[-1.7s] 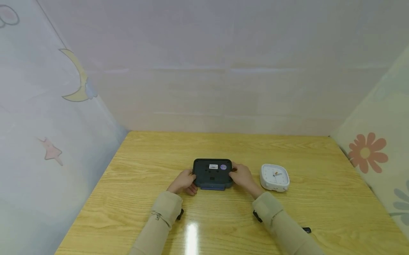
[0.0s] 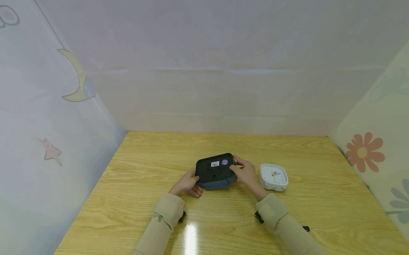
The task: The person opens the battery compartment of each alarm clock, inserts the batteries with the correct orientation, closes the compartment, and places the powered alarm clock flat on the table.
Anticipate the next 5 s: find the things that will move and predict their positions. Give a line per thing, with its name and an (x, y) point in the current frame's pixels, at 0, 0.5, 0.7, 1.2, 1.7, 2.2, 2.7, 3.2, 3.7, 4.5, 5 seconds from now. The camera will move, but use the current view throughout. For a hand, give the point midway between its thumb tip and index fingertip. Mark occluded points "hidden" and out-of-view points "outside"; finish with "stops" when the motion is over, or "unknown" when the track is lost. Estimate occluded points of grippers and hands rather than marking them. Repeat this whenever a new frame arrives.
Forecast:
left hand: (205, 176) (206, 176) (206, 175) (204, 171) (207, 167) (208, 167) (209, 167) (211, 167) (213, 163) (211, 158) (213, 157)
right hand: (236, 161) (236, 159) (235, 159) (232, 158) (231, 157) (230, 155) (231, 155) (229, 153) (227, 152) (225, 154) (222, 155)

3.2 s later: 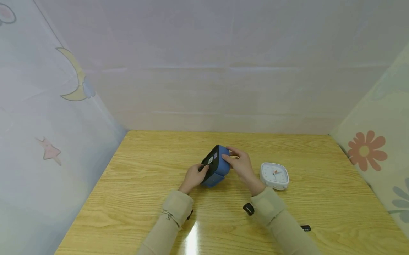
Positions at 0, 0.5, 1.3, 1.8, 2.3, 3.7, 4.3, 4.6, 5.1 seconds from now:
left hand: (211, 167) (213, 162) (211, 157) (213, 156) (215, 155) (215, 157) (213, 159) (211, 158) (209, 156)
right hand: (229, 152) (227, 151) (226, 153) (222, 154) (224, 154) (229, 158) (227, 164) stops

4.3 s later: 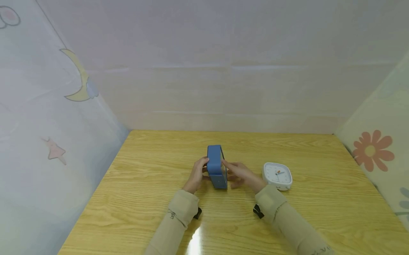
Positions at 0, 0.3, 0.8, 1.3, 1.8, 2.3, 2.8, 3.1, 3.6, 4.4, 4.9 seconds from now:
left hand: (215, 159) (213, 158) (211, 156) (211, 157) (207, 158) (205, 159) (204, 161) (203, 161) (203, 162) (202, 164) (201, 166)
right hand: (230, 164) (227, 164) (229, 163) (232, 165) (237, 167) (238, 169) (241, 168) (242, 168) (241, 166) stops

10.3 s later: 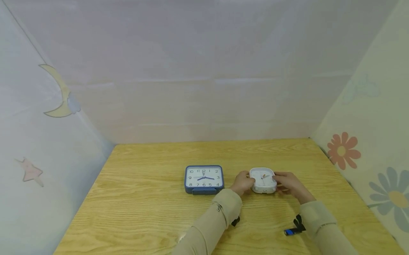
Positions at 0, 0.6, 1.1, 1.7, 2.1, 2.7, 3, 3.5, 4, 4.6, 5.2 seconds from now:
left hand: (257, 179) (257, 177) (259, 177) (260, 172) stops
right hand: (279, 177) (278, 171) (275, 167) (273, 166) (269, 167) stops

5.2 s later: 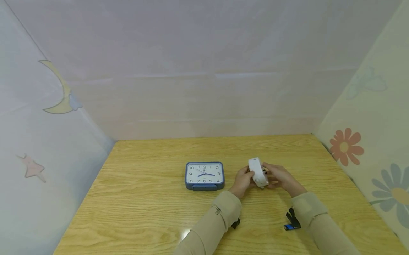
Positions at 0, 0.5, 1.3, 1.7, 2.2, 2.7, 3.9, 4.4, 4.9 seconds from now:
left hand: (259, 169) (257, 171) (255, 173) (253, 174) (249, 173) stops
right hand: (269, 165) (271, 171) (271, 172) (270, 171) (269, 171) (269, 171) (267, 171) (262, 177) (261, 179)

